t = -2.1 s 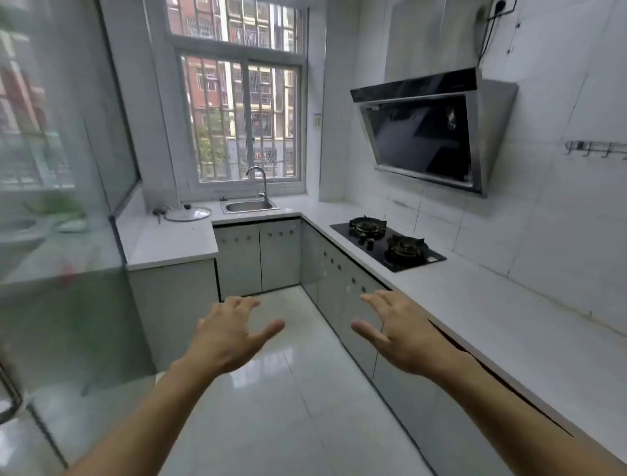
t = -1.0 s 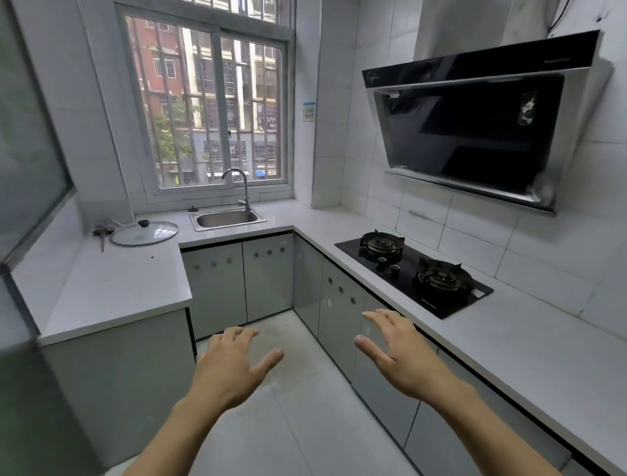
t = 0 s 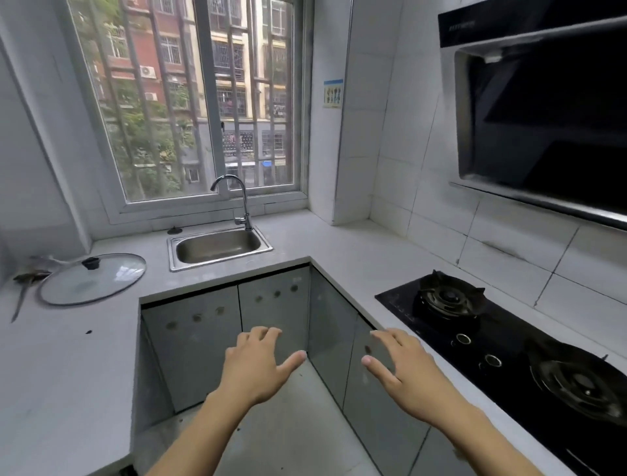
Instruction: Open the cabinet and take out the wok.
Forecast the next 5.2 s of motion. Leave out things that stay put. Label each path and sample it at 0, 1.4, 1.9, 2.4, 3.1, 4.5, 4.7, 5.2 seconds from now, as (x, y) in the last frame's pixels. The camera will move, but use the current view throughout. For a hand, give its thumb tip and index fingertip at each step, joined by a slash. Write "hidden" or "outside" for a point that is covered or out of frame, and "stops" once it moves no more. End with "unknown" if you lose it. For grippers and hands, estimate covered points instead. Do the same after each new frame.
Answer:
grey cabinet door with black trim: (330, 334) (330, 334) (330, 334) (330, 334) (324, 318) (304, 302) (297, 302) (286, 299)
left hand: (304, 350)/(282, 328) (335, 252)/(327, 249) (335, 259)/(329, 259) (340, 266)/(340, 278) (338, 276)/(350, 289) (289, 289)/(293, 281) (277, 290)/(283, 283) (264, 290)/(268, 281)
right hand: (369, 356)/(371, 328) (353, 243)/(364, 252) (348, 270)/(357, 264) (357, 289)/(363, 279) (358, 292)/(363, 282) (329, 281)/(338, 272) stops

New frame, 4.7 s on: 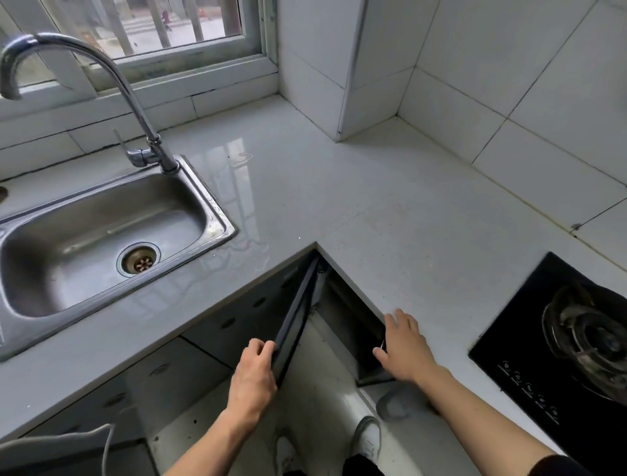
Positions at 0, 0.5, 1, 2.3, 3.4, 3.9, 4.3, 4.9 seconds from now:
grey cabinet door with black trim: (294, 322) (273, 320) (266, 320) (274, 291) stops
black wok: hidden hidden hidden hidden hidden hidden (393, 292) (371, 312)
left hand: (264, 376)/(273, 354) (235, 375)/(236, 340) (240, 363)/(230, 329) (292, 393)/(282, 358) (325, 372)/(328, 350) (358, 322)/(361, 309) (355, 319)/(358, 307) (348, 325)/(355, 314)
right hand: (373, 345)/(386, 313) (369, 345)/(386, 310) (369, 346)/(387, 308) (422, 425)/(434, 386) (360, 404)/(375, 379) (372, 334)/(390, 321) (383, 334)/(391, 316) (368, 375)/(371, 355)

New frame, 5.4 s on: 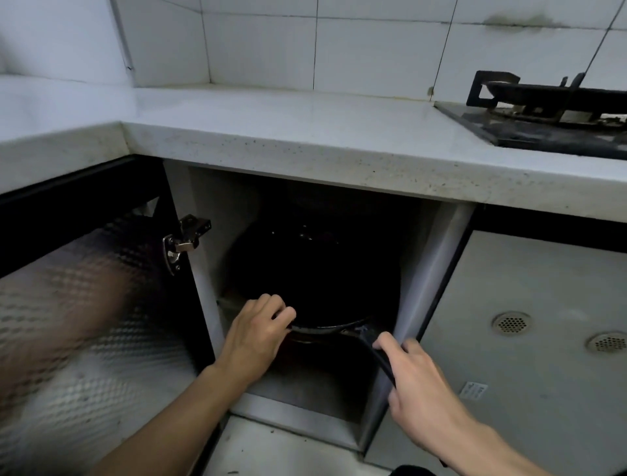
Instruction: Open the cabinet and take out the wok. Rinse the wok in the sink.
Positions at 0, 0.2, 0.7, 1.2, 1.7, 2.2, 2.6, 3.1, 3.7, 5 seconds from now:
black wok: (315, 275) (315, 279) (298, 298) (360, 175) hidden hidden hidden hidden hidden hidden
left hand: (284, 331)/(286, 320) (286, 335)/(287, 329) (275, 419)/(273, 402) unknown
right hand: (403, 389)/(373, 349) (410, 393)/(378, 352) (545, 434)/(437, 363) unknown

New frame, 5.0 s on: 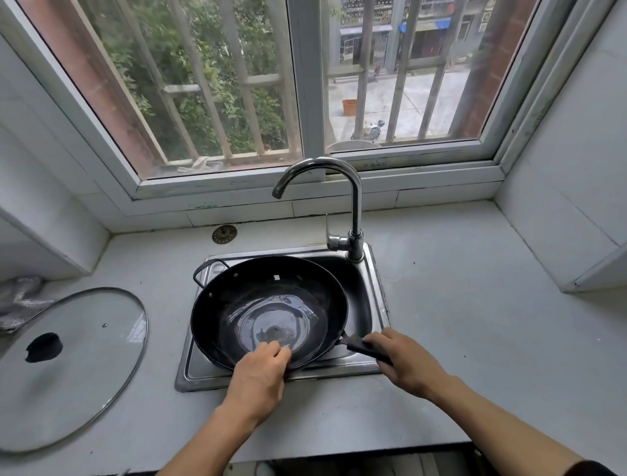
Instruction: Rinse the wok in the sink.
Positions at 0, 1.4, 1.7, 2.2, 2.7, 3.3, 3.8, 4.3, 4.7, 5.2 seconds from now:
black wok: (269, 315) (279, 310) (279, 310) (273, 308) (274, 310) (281, 309) (281, 309) (279, 301) (282, 297) (284, 297)
chrome faucet lever: (334, 240) (334, 240) (334, 240) (334, 240) (334, 240) (334, 240) (334, 240) (328, 228) (326, 224) (319, 221)
left hand: (269, 387)/(278, 374) (291, 316)/(277, 314) (228, 294)/(218, 283) (212, 268)/(207, 254) (197, 265)/(201, 262) (192, 277)/(198, 272) (198, 276)/(200, 270) (198, 284)/(203, 269) (200, 289)/(204, 271) (192, 289)/(202, 270)
right hand: (379, 360)/(364, 343) (395, 341)/(383, 326) (384, 342)/(383, 327) (369, 335)/(373, 322) (368, 336)/(365, 323) (378, 322)/(372, 312) (334, 264)/(329, 249) (328, 247)/(323, 240) (333, 245)/(322, 237) (333, 244)/(322, 238)

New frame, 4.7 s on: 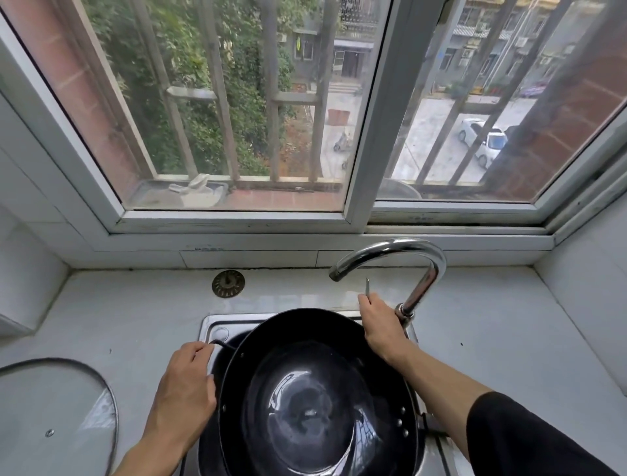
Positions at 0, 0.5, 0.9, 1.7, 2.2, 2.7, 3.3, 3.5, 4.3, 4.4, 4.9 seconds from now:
black wok: (318, 402) (320, 401) (320, 404) (317, 407) (317, 418) (317, 420) (325, 425) (333, 424) (370, 415) (371, 415) (380, 414)
chrome faucet lever: (369, 294) (366, 294) (364, 297) (364, 298) (374, 330) stops
left hand: (204, 387)/(211, 357) (193, 386)/(208, 354) (191, 388)/(208, 355) (201, 389)/(211, 357) (226, 400)/(247, 349) (205, 413)/(236, 369) (204, 439)/(241, 378) (213, 432)/(249, 375) (250, 414)/(284, 369) (251, 413)/(286, 370) (264, 408)/(298, 364)
right hand: (376, 321)/(362, 309) (375, 319)/(361, 309) (372, 319)/(359, 310) (369, 332)/(358, 306) (422, 427)/(395, 378) (429, 429)/(400, 388) (464, 423)/(427, 380) (480, 421)/(441, 378) (549, 414)/(499, 381) (553, 410)/(502, 380) (581, 421)/(527, 384)

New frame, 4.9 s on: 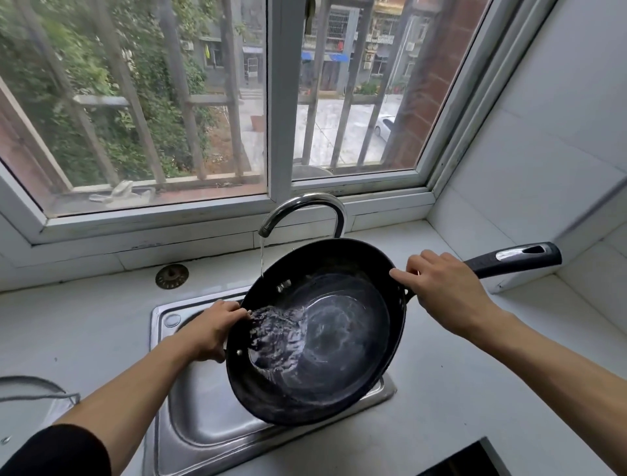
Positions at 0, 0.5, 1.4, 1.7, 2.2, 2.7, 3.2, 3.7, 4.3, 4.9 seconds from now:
black wok: (316, 332) (318, 325) (315, 313) (312, 304) (290, 295) (261, 289) (228, 288) (205, 297) (197, 319) (204, 350)
left hand: (225, 361)/(249, 322) (235, 344)/(253, 312) (237, 326)/(243, 293) (225, 313)/(234, 284) (193, 308)/(207, 278) (150, 312)/(170, 276) (97, 321)/(126, 277) (63, 337)/(96, 285) (43, 369)/(83, 309) (75, 381)/(115, 321)
right hand: (435, 289)/(402, 276) (442, 297)/(407, 277) (426, 323)/(400, 291) (418, 322)/(395, 288) (390, 319)/(372, 285) (359, 312)/(346, 278) (322, 304)/(314, 270) (307, 302)/(293, 270) (304, 310)/(279, 278) (297, 326)/(281, 289)

